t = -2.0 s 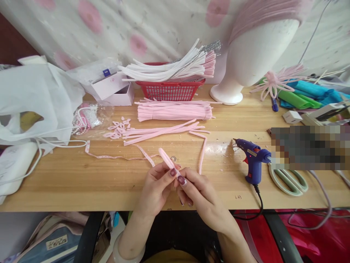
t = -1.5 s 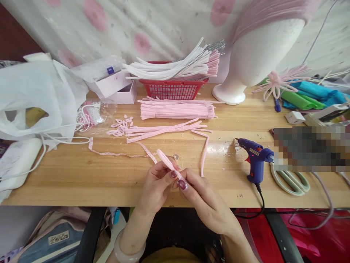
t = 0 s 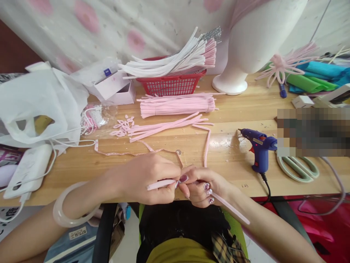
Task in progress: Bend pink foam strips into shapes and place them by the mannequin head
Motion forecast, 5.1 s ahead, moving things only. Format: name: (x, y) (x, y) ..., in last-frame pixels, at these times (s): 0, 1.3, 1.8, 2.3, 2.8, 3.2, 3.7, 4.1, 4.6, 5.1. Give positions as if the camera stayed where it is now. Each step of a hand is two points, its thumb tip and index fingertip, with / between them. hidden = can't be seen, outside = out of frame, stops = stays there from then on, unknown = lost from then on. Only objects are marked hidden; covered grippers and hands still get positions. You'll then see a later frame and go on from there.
pink foam strip with looped end: (201, 189) (218, 207) (225, 210) (221, 204) (180, 174) (206, 186) (225, 200) (190, 178) (194, 171) (210, 187)
right hand: (184, 181)/(189, 195) (197, 193)/(200, 211) (202, 198)/(213, 217) (195, 194)/(205, 214) (191, 187)/(198, 200) (196, 183)/(202, 195) (196, 192)/(202, 208) (199, 188)/(200, 197) (199, 171)/(193, 187) (200, 176)/(202, 192)

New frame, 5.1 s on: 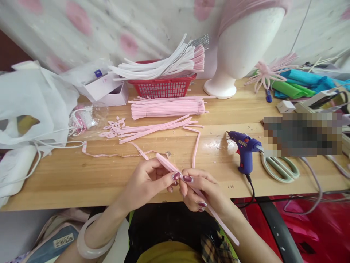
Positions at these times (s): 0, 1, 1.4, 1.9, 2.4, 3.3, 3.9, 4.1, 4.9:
pink foam strip with looped end: (192, 187) (205, 204) (178, 178) (181, 174) (190, 197) (174, 195) (184, 207) (184, 203) (186, 192)
left hand: (181, 175)/(178, 176) (170, 182)/(165, 191) (175, 176)/(172, 183) (170, 169)/(174, 169) (169, 176)/(167, 183) (160, 170)/(143, 186) (170, 167)/(165, 174) (178, 174)/(175, 181) (172, 159)/(172, 167)
right hand: (183, 177)/(185, 193) (181, 183)/(184, 195) (183, 183)/(193, 193) (177, 170)/(175, 187) (174, 182)/(176, 199) (176, 199)/(186, 214) (172, 188)/(178, 208) (171, 182)/(174, 202) (174, 174)/(180, 193)

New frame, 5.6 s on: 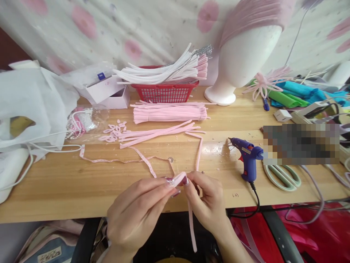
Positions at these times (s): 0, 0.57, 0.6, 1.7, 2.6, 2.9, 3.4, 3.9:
pink foam strip with looped end: (189, 203) (187, 188) (187, 187) (193, 189) (191, 187) (198, 170) (191, 163) (191, 163)
left hand: (164, 187)/(172, 185) (162, 176)/(167, 178) (163, 175)/(169, 177) (165, 174)/(168, 175) (164, 171)/(169, 170) (138, 162)/(142, 159) (164, 185)/(165, 177) (147, 170)/(149, 159)
right hand: (185, 178)/(184, 193) (188, 174)/(180, 172) (188, 174)/(180, 172) (196, 173)/(189, 178) (197, 172)/(188, 178) (201, 148)/(197, 157) (167, 133)/(162, 134) (160, 127)/(158, 132)

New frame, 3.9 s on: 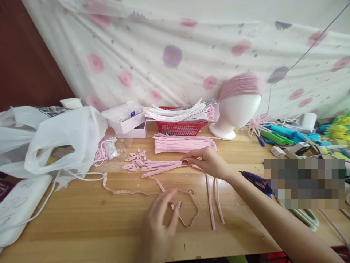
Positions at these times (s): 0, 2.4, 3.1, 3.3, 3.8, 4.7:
pink measuring tape: (149, 194) (149, 194) (165, 205) (162, 209) (160, 213) (200, 234)
left hand: (175, 204)/(177, 192) (85, 207)/(83, 191) (153, 186)/(156, 191) (146, 189)/(147, 182) (150, 185)/(145, 175) (191, 193)/(187, 187)
right hand: (184, 161)/(181, 164) (183, 163)/(171, 153) (170, 160)/(169, 159) (168, 159)/(167, 157) (168, 153)/(167, 154) (215, 205)/(203, 205)

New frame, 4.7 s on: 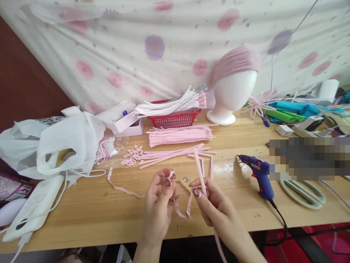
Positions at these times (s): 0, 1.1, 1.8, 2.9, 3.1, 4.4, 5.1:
pink measuring tape: (183, 214) (181, 186) (184, 200) (194, 178) (196, 177) (196, 175) (193, 176)
straight pink foam strip: (208, 201) (228, 189) (212, 208) (194, 194) (195, 193) (204, 212) (202, 213)
left hand: (172, 178)/(172, 173) (152, 160)/(147, 158) (164, 166)/(155, 162) (170, 171)/(167, 169) (179, 174)/(178, 172) (179, 172)/(178, 173) (171, 171)/(168, 172)
right hand: (196, 187)/(190, 189) (212, 179)/(201, 182) (185, 199)/(176, 183) (199, 192)/(192, 201) (192, 186)/(189, 205) (195, 189)/(185, 198) (190, 188)/(189, 198)

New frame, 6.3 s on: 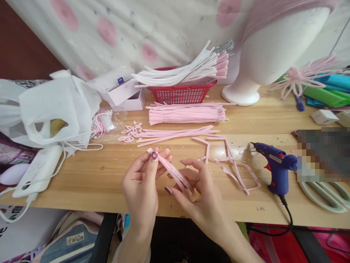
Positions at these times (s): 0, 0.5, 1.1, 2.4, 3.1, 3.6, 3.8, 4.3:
pink measuring tape: (186, 182) (198, 162) (198, 164) (198, 161) (207, 157) (204, 158) stops
straight pink foam strip: (189, 193) (184, 199) (195, 205) (192, 187) (205, 184) (207, 192) stops
left hand: (157, 151)/(156, 151) (161, 152)/(158, 152) (168, 156)/(162, 153) (175, 151)/(171, 148) (197, 141)/(192, 140) (197, 146)/(191, 140) stops
right hand: (171, 189)/(177, 167) (177, 180)/(176, 178) (178, 178)/(174, 185) (181, 171)/(172, 178) (196, 165)/(186, 170) (196, 165)/(186, 169) (197, 162)/(186, 167) (197, 164)/(187, 170)

